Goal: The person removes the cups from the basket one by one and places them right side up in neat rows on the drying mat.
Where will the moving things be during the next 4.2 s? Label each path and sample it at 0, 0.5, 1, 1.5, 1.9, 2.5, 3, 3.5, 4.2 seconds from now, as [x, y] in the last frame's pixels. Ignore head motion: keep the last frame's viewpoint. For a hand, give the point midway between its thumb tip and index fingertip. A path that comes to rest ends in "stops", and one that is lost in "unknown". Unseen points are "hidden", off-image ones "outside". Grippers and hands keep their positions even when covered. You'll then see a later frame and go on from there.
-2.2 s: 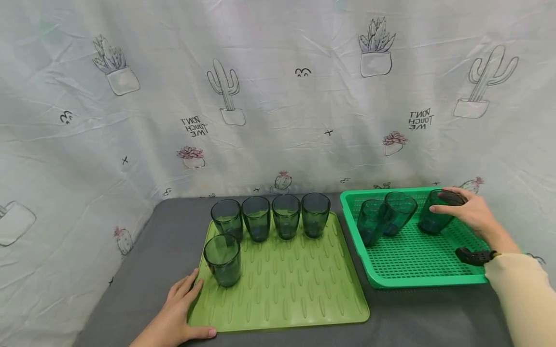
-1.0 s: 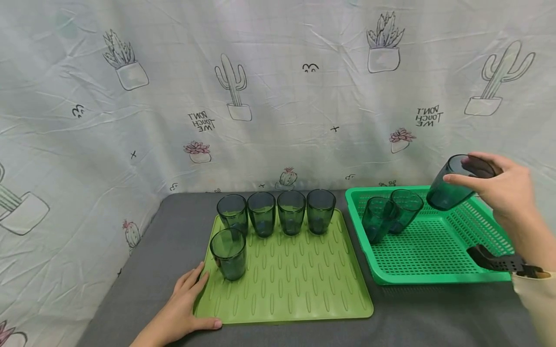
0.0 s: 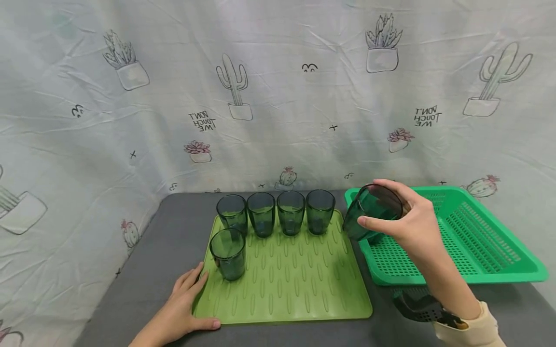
dark green translucent cup: [371, 212] [314, 235] [276, 244] [267, 249] [262, 250] stops
right hand: [365, 201] [307, 223] [265, 235] [253, 241] [250, 240] [249, 240] [248, 240] [246, 241] [251, 235]

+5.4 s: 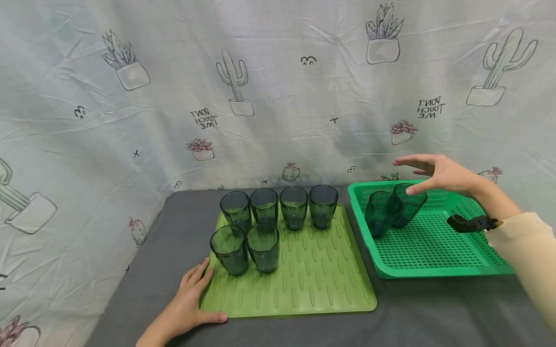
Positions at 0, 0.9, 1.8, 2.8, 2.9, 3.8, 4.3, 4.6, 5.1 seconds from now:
dark green translucent cup: [407, 205] [406, 199] [408, 203] [408, 201] [408, 201] [437, 186] [417, 185] [406, 187] [369, 199]
right hand: [402, 175] [406, 189] [408, 196] [408, 195] [410, 195] [438, 178] [422, 179] [404, 182] [367, 196]

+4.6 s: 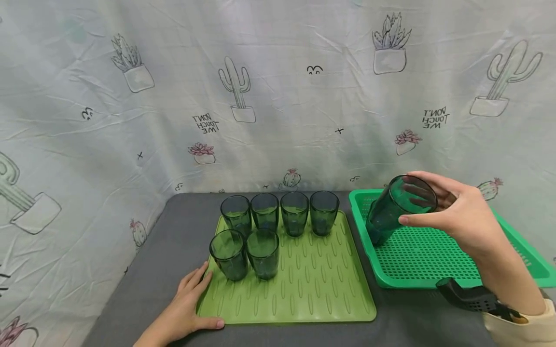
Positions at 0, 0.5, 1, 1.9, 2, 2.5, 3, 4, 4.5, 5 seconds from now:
dark green translucent cup: [404, 204] [365, 216] [331, 234] [301, 249] [301, 249] [296, 253] stops
right hand: [404, 198] [364, 211] [324, 232] [294, 244] [293, 245] [287, 247] [287, 248] [287, 246] [299, 229] [381, 199]

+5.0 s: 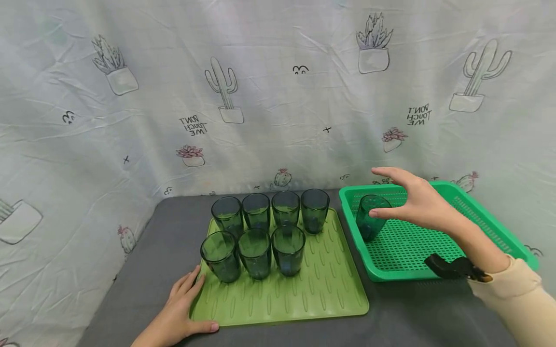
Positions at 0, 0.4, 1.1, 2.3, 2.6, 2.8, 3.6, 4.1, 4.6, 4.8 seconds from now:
dark green translucent cup: [372, 217] [372, 217] [376, 224] [374, 214] [376, 214] [378, 211] [389, 201] [383, 189] [366, 191] [353, 206]
right hand: [370, 193] [380, 198] [375, 211] [373, 209] [374, 208] [378, 203] [386, 194] [381, 187] [362, 193] [350, 205]

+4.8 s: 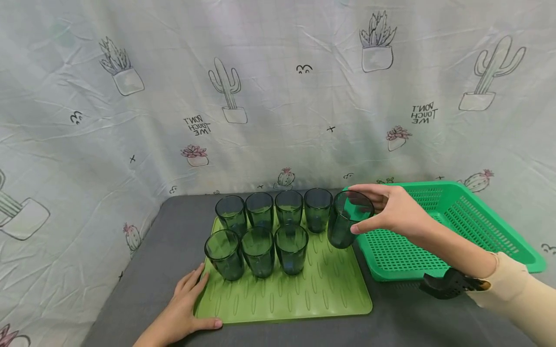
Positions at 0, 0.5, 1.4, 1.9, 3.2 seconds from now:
dark green translucent cup: [349, 219] [333, 237] [325, 247] stops
right hand: [350, 210] [329, 231] [320, 240] stops

